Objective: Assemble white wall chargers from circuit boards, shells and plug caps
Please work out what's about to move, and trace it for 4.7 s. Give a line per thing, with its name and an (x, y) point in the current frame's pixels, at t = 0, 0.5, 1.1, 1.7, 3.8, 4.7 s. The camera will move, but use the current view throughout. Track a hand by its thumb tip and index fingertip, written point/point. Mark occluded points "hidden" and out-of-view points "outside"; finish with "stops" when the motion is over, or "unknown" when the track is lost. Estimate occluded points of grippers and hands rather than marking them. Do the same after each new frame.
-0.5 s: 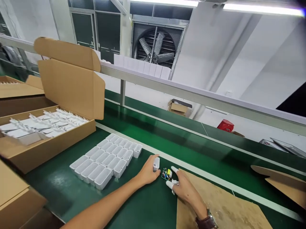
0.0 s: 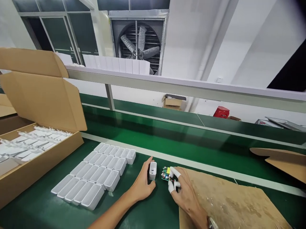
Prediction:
white charger shell: (153, 170) (156, 183) (156, 178) (158, 180) (159, 187) (159, 184)
circuit board with yellow transformer: (167, 174) (171, 170) (163, 178) (162, 178) hidden hidden
left hand: (153, 182)/(152, 157) (160, 200)/(158, 166) (155, 184)/(161, 167) (156, 182)/(163, 168) (154, 178)/(154, 160) (152, 171)/(154, 170)
right hand: (173, 183)/(170, 169) (176, 179)/(178, 166) (170, 191)/(168, 174) (170, 191)/(168, 173) (166, 193)/(162, 184) (166, 190)/(159, 181)

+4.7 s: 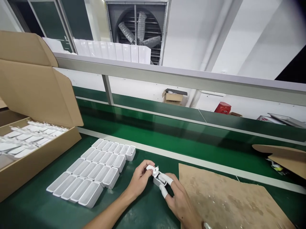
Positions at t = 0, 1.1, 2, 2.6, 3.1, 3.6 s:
white charger shell: (160, 181) (165, 177) (167, 186) (167, 185) (166, 166) (178, 160)
white plug cap: (153, 170) (157, 167) (167, 181) (165, 179) (164, 163) (177, 157)
left hand: (153, 168)/(154, 166) (158, 170)/(155, 157) (165, 189)/(169, 184) (163, 185)/(166, 186) (166, 172)/(164, 169) (177, 165)/(178, 163)
right hand: (166, 187)/(160, 178) (165, 184)/(169, 167) (162, 194)/(166, 165) (162, 192)/(168, 165) (169, 186)/(171, 164) (184, 178)/(179, 173)

